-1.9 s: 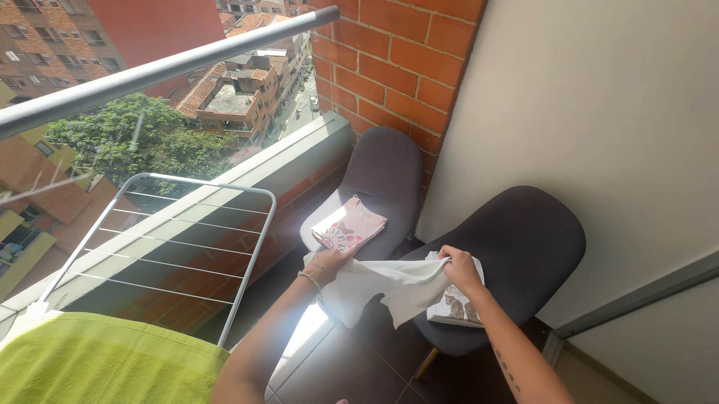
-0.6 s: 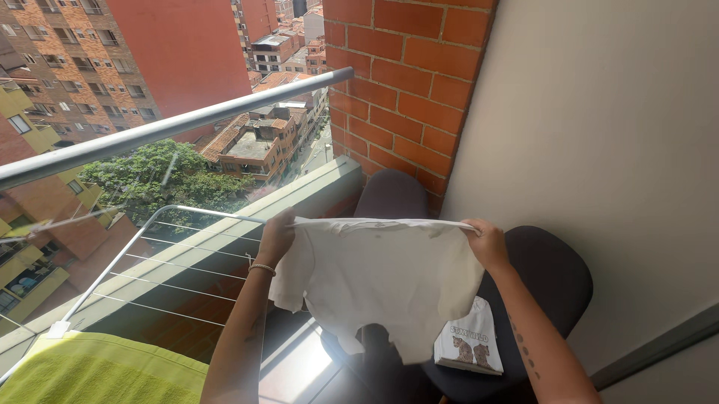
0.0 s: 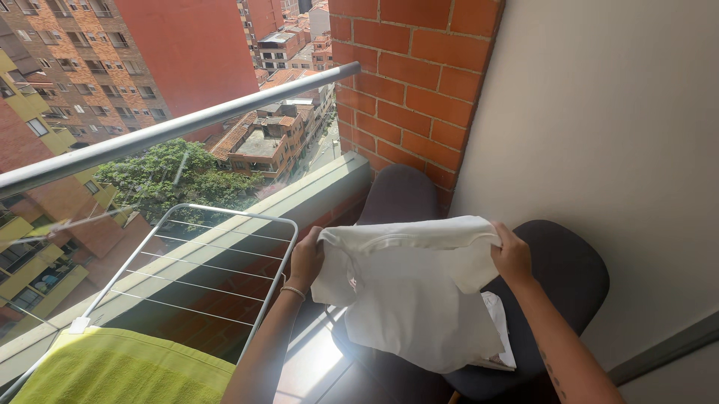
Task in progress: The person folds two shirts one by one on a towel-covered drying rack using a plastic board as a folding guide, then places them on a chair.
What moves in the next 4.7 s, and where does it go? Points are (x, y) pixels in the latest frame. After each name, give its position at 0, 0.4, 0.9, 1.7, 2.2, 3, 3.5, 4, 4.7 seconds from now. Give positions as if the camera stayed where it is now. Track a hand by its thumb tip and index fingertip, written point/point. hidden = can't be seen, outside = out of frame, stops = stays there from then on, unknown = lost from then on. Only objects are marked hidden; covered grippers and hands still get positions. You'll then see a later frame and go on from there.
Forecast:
plain white t-shirt: (410, 290) (407, 294) (404, 297) (385, 310) (364, 308) outside outside outside hidden
left hand: (319, 241)/(324, 233) (307, 235)/(313, 230) (408, 269)/(407, 254) (402, 271)/(395, 262) (356, 270)/(351, 269) outside outside unknown
right hand: (494, 232)/(488, 226) (490, 245)/(484, 248) (394, 258)/(391, 260) (390, 260)/(387, 245) (366, 274)/(368, 274) (308, 356)/(299, 362) outside outside outside

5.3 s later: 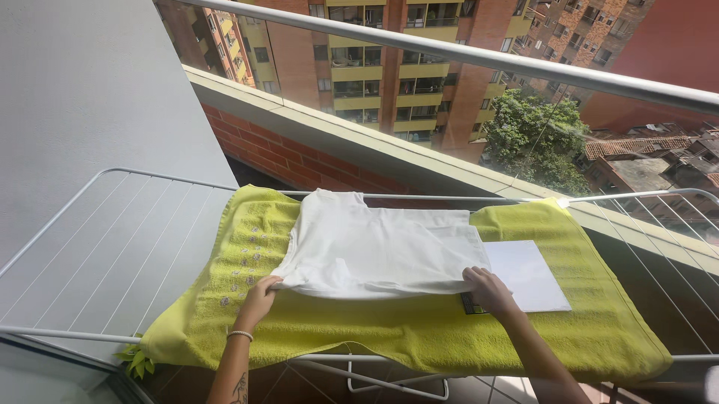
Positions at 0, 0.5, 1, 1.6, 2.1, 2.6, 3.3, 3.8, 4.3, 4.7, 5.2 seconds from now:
plain white t-shirt: (382, 247) (380, 259) (377, 249) (379, 256) (377, 265) (380, 266) (379, 265) (382, 262) (382, 278) stops
left hand: (275, 288)/(285, 280) (301, 306)/(284, 306) (275, 276)/(280, 277) (284, 296)/(283, 297) (302, 338)/(304, 329) (318, 365)/(306, 345) (290, 336)/(299, 327) (270, 359)/(281, 355) (266, 401)/outside (320, 363)/(320, 366) (346, 353)/(346, 350)
right hand: (473, 289)/(465, 278) (483, 319)/(474, 320) (503, 299)/(495, 297) (511, 308)/(502, 304) (507, 322)/(497, 320) (507, 342)/(491, 339) (498, 328)/(502, 319) (525, 314)/(528, 315) (515, 332)/(528, 327) (510, 348)/(514, 325) (506, 338)/(518, 322)

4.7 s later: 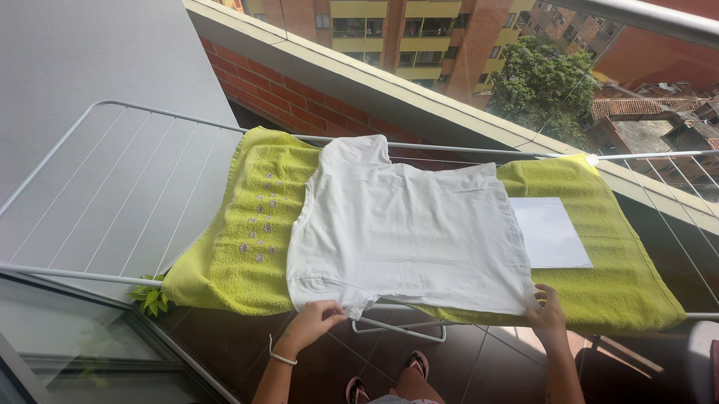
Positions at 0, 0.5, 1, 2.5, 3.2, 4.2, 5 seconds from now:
plain white t-shirt: (410, 233) (409, 238) (406, 245) (402, 257) (403, 254) (412, 246) (403, 242)
left hand: (344, 318)/(343, 320) (365, 307)/(366, 304) (357, 332)/(358, 329) (317, 167)/(303, 161) (285, 224)/(281, 220) (293, 263)/(287, 250) (313, 272)/(324, 251)
right hand: (531, 308)/(536, 286) (528, 298)/(542, 283) (532, 299)/(541, 275) (483, 178)/(486, 183) (490, 175)/(489, 179) (333, 270)/(326, 250) (418, 277)/(415, 256)

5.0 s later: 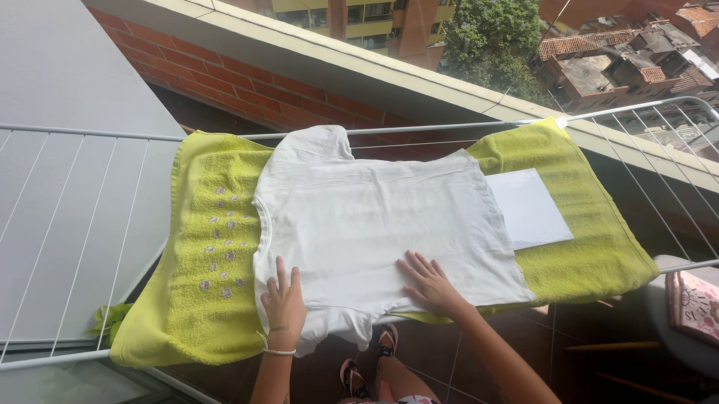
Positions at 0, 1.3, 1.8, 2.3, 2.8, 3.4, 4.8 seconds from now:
plain white t-shirt: (380, 233) (353, 248) (348, 249) (348, 255) stops
white plastic folding board: (526, 209) (512, 217) (550, 213) (560, 171) (486, 180) (387, 214) (327, 236)
left hand: (288, 297)/(296, 271) (479, 230)/(461, 213) (504, 227)/(489, 206) (546, 228)/(565, 217) (486, 219)/(504, 193) (375, 238)/(371, 249) (270, 283)/(280, 289)
right hand: (403, 286)/(397, 260) (561, 227)/(566, 222) (631, 209)/(624, 216) (621, 205)/(614, 185) (549, 210)/(512, 197) (435, 240)/(431, 227) (368, 239)/(378, 218)

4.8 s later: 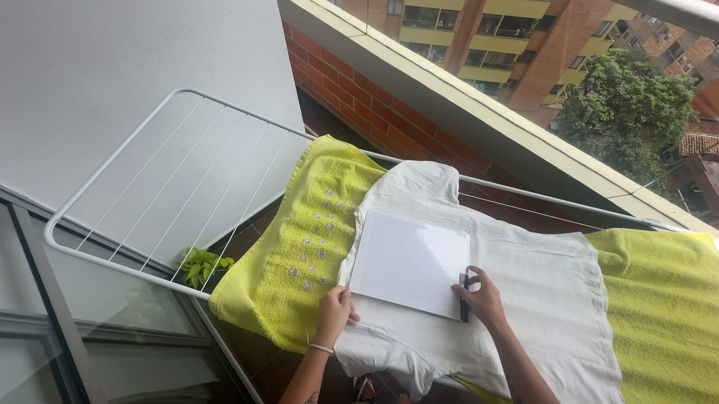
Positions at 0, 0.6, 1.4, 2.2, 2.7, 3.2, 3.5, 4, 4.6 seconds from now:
plain white t-shirt: (485, 264) (485, 264) (485, 264) (484, 302) (495, 318) (503, 305) (491, 277) (474, 269) (473, 270)
white plastic folding board: (410, 265) (411, 264) (417, 267) (468, 265) stops
left hand: (349, 289)/(355, 298) (347, 289)/(347, 302) (344, 292)/(341, 305) (348, 365)/(342, 352) outside (366, 330)/(364, 326) (406, 239)/(406, 230) (340, 281)/(331, 276) (340, 286)/(331, 274)
right hand: (453, 286)/(468, 268) (452, 286)/(464, 272) (463, 305)/(471, 285) outside outside (664, 389)/(655, 367) (613, 334)/(631, 311) (604, 344)/(626, 341) (589, 329)/(615, 341)

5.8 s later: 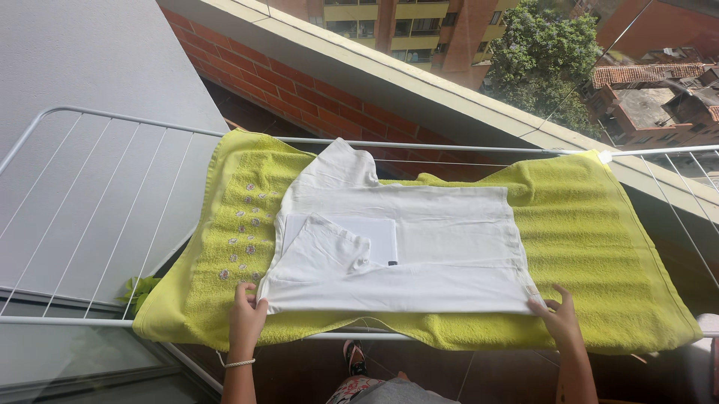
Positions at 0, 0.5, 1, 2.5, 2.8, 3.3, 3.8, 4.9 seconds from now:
plain white t-shirt: (404, 247) (404, 247) (404, 249) (413, 252) (411, 270) (410, 276) (410, 274) (409, 269)
left hand: (263, 301)/(256, 289) (288, 278)/(279, 262) (309, 240)/(306, 228) (317, 168)/(316, 170) (312, 245)/(310, 247) (317, 304)/(317, 304) (294, 231)/(288, 231) (325, 290)/(319, 266)
right hand: (529, 300)/(553, 285) (498, 280)/(507, 255) (430, 233)/(426, 218) (462, 215)/(453, 206) (501, 237)/(493, 228) (536, 258)/(522, 255) (477, 238)/(464, 231) (375, 281)/(365, 274)

